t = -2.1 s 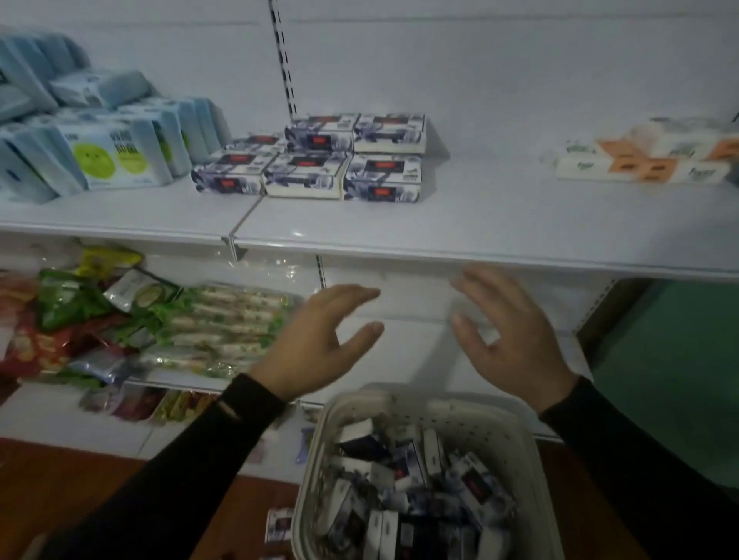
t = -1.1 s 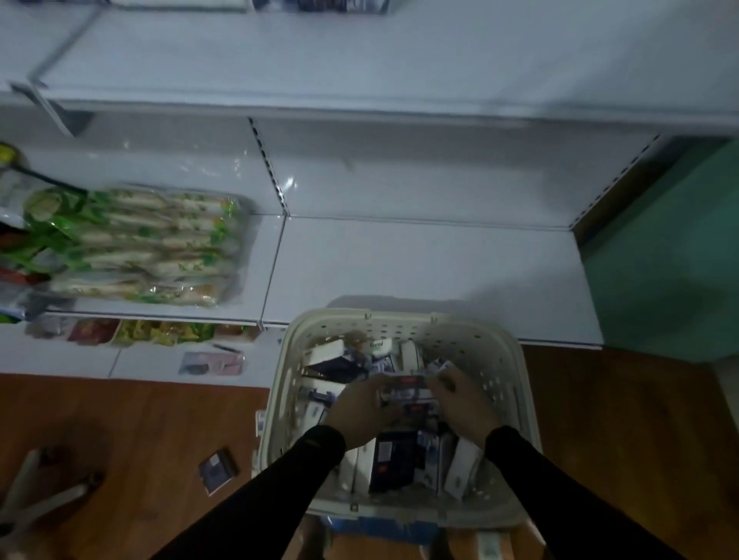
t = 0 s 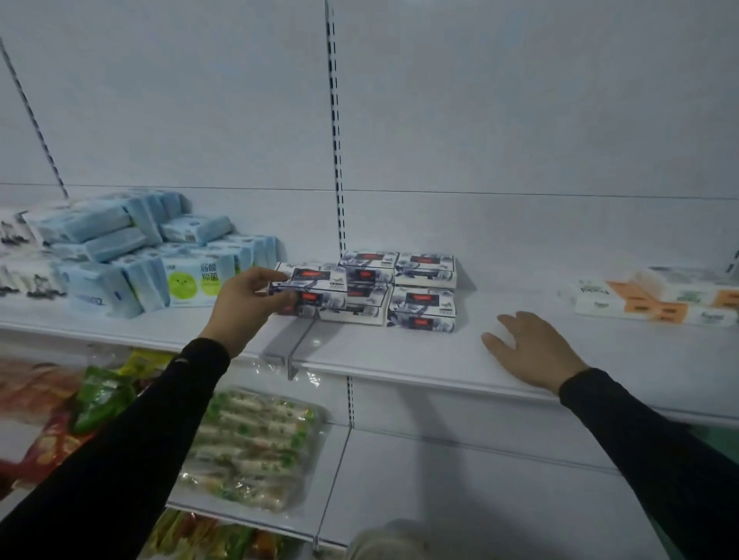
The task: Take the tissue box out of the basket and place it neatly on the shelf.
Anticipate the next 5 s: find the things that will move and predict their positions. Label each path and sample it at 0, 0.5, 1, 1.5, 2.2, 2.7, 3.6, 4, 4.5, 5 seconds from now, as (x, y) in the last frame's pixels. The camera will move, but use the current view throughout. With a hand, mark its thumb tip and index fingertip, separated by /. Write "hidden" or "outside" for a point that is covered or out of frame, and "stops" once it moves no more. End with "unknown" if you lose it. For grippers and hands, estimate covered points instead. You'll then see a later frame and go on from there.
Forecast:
blue-and-white tissue pack: (309, 286) (296, 276) (311, 265) stops
blue-and-white tissue pack: hidden hidden hidden hidden hidden hidden (491, 541) (422, 357) (382, 287) (418, 288)
left hand: (296, 300)/(288, 283) (284, 286)/(277, 267) (303, 265)/(301, 254) (302, 264)/(294, 246) (395, 422)/(393, 389) outside (470, 526)/(466, 496) (399, 386)/(405, 340) (368, 294)/(368, 266) (407, 299)/(400, 277)
right hand: (485, 333)/(500, 316) (479, 338)/(495, 320) (479, 341)/(494, 320) (479, 339)/(495, 319) (499, 370)/(499, 344) outside (511, 522)/(501, 514) (518, 351)/(501, 357) (496, 338)/(511, 328) (498, 339)/(510, 329)

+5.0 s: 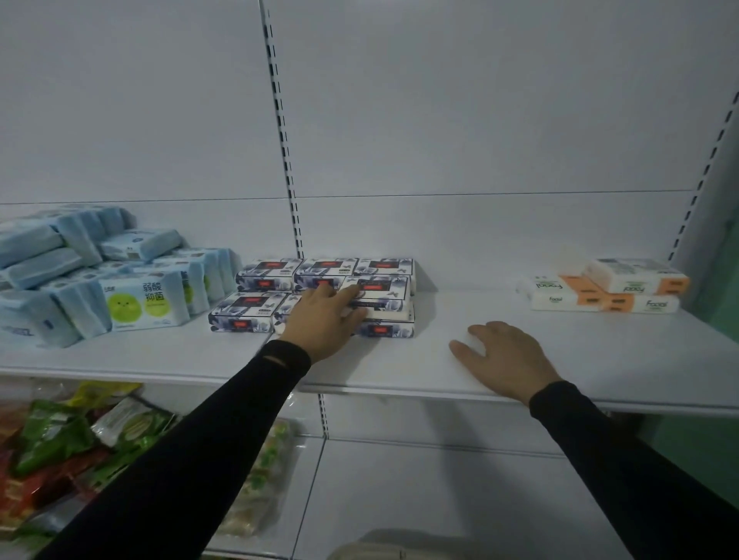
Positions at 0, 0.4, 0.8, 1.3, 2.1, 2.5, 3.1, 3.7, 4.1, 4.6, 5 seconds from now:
blue-and-white tissue pack: outside outside outside outside outside (409, 509) (310, 361) (305, 294) stops
left hand: (363, 307)/(357, 285) (369, 303)/(362, 281) (355, 322)/(348, 296) (388, 537)/(383, 505) outside (387, 517)/(382, 477) (282, 389)/(284, 342) (288, 298)/(282, 273) (296, 301)/(294, 280) (301, 329)/(299, 297) (365, 495)/(367, 468)
right hand: (456, 342)/(469, 330) (456, 343)/(469, 330) (463, 330)/(471, 322) (453, 542)/(446, 513) outside (439, 506)/(433, 488) (438, 357)/(422, 354) (454, 350)/(470, 332) (452, 349)/(470, 332) (463, 339)/(472, 319) (455, 500)/(450, 460)

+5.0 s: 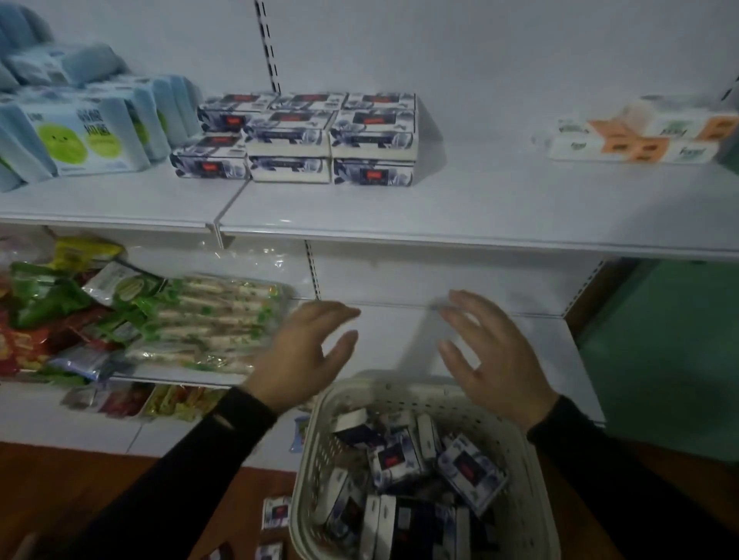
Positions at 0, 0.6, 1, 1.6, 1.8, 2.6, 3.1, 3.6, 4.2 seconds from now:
blue-and-white tissue pack: (358, 427) (369, 429) (404, 371) (333, 279) (294, 212) (194, 123) (206, 128) stops
left hand: (356, 333)/(358, 312) (372, 426)/(370, 398) (372, 385)/(387, 360) (316, 323)/(301, 272) (275, 255)/(261, 206) (170, 135)/(169, 105) (184, 141)/(180, 110) (189, 126)/(176, 85) (397, 419)/(396, 388)
right hand: (444, 336)/(442, 305) (430, 475)/(433, 457) (440, 373)/(430, 378) (378, 294)/(382, 268) (376, 210)/(378, 201) (415, 197)/(443, 175) (415, 196)/(441, 176) (430, 178)/(444, 165) (438, 415)/(433, 389)

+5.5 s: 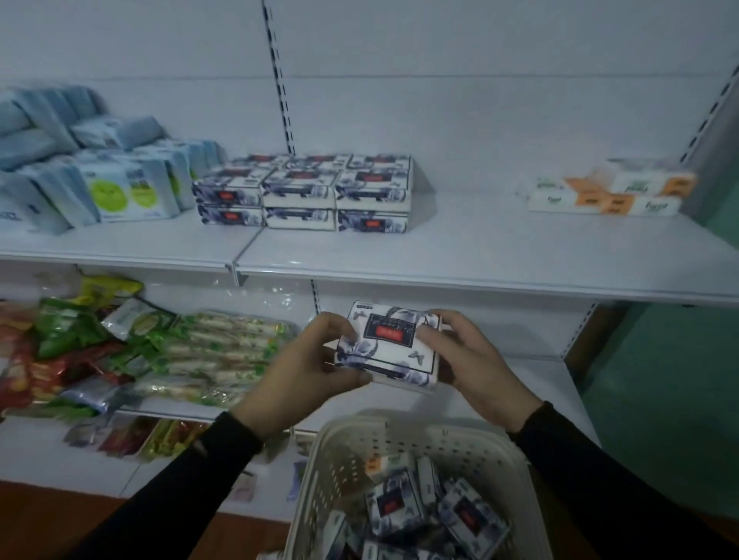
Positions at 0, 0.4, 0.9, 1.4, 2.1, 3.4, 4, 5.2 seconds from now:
blue-and-white tissue pack: (390, 344) (278, 237) (200, 230) (215, 229) stops
blue-and-white tissue pack: hidden hidden hidden hidden outside outside (410, 419) (310, 248)
left hand: (367, 377)/(350, 344) (273, 275)/(240, 252) (188, 244)/(175, 215) (194, 244)/(189, 222) (345, 374)/(346, 347) outside/(382, 525) (388, 400)/(384, 370) (309, 266)/(305, 236)
right hand: (421, 330)/(416, 320) (428, 226)/(433, 219) (415, 246)/(433, 243) (414, 246)/(434, 245) (414, 368)/(416, 340) (436, 542)/(435, 540) (432, 414)/(437, 395) (454, 251)/(466, 238)

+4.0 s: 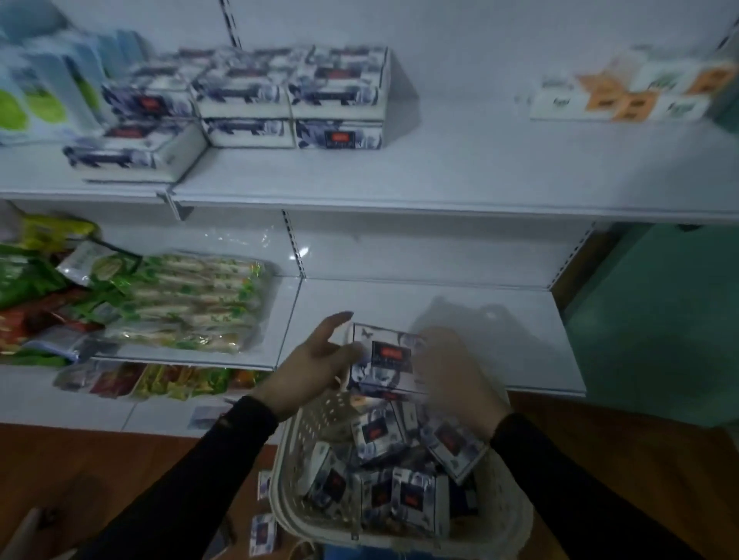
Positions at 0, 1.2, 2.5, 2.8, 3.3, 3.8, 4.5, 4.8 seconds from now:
blue-and-white tissue pack: (386, 361) (259, 168) (240, 154) (234, 157) stops
blue-and-white tissue pack: (324, 477) (324, 477) (324, 477) (324, 477) (324, 477) (329, 478) (359, 301) (337, 266)
left hand: (363, 343)/(359, 311) (255, 191)/(247, 151) (262, 172)/(254, 143) (283, 205)/(273, 170) (364, 389)/(359, 365) (337, 466)/(334, 444) (344, 331)/(349, 287) (307, 301)/(309, 249)
right hand: (411, 354)/(417, 334) (437, 170)/(453, 154) (429, 170)/(448, 166) (434, 181)/(442, 156) (428, 389)/(427, 366) (375, 466)/(371, 451) (382, 274)/(390, 278) (424, 206)/(406, 233)

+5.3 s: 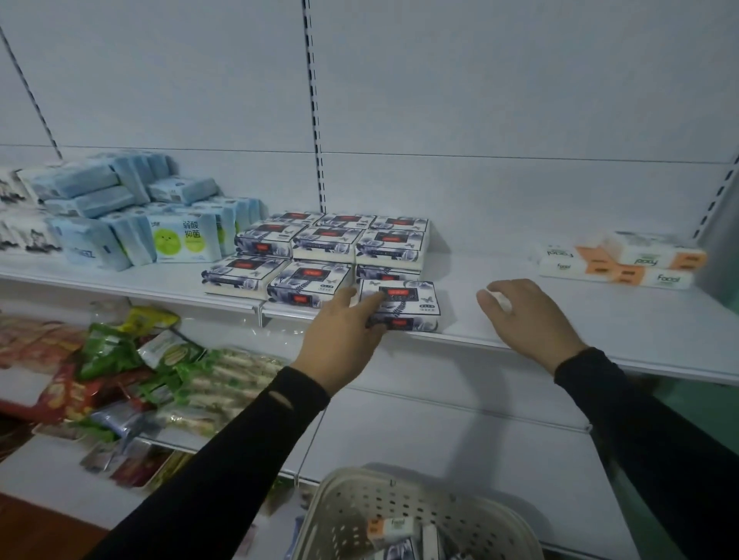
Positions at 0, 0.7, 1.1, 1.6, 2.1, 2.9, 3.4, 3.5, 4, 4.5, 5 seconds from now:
blue-and-white tissue pack: (398, 304) (382, 292) stops
blue-and-white tissue pack: outside outside outside outside outside (463, 546) (383, 438) (351, 413) (228, 253) (238, 260) (236, 256)
left hand: (377, 322)/(377, 294) (409, 323)/(396, 296) (404, 322)/(393, 296) (404, 352)/(401, 328) (413, 517)/(408, 496) (447, 553)/(445, 537) (371, 456)/(371, 420) (330, 432)/(339, 393) (218, 271)/(218, 244) (228, 275)/(229, 242) (217, 264)/(229, 244)
right hand: (482, 296)/(486, 294) (477, 303)/(485, 309) (477, 305)/(486, 304) (484, 312)/(483, 303) (463, 520)/(469, 517) (483, 546)/(493, 535) (428, 413)/(426, 432) (414, 391)/(413, 411) (437, 302)/(451, 285) (432, 308)/(451, 295) (434, 311)/(452, 294)

